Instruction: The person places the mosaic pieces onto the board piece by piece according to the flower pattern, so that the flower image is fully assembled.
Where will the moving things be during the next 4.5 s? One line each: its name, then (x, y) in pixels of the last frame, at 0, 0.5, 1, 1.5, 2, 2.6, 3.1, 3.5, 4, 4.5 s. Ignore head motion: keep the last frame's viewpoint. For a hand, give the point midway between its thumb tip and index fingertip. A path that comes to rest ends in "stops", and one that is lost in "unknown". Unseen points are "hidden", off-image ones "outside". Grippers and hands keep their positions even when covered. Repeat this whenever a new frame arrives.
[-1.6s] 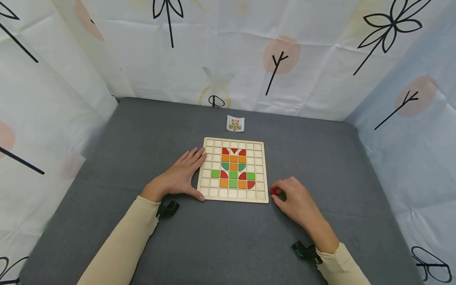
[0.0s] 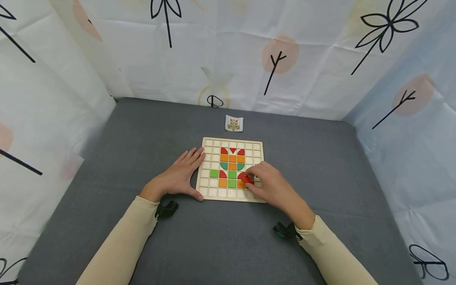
red quarter-circle mosaic piece: (247, 179) (236, 177) (228, 177) (220, 178) (214, 179) stops
right hand: (245, 183) (235, 181) (227, 180) (218, 181) (214, 183) (213, 183) (222, 180) (251, 173) (284, 182) (289, 192)

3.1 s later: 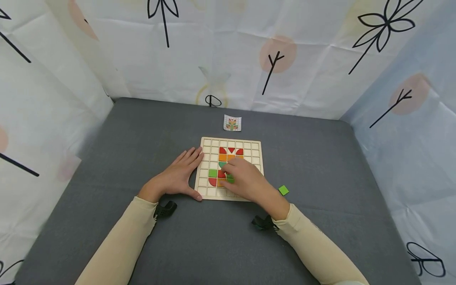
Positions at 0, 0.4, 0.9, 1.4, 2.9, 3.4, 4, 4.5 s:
green square mosaic piece: (284, 190) (284, 190) (284, 190) (284, 190) (277, 185) (264, 184) (248, 185) (235, 190)
right hand: (221, 180) (249, 173) (283, 181) (287, 192) (278, 189) (264, 186) (248, 188) (234, 193)

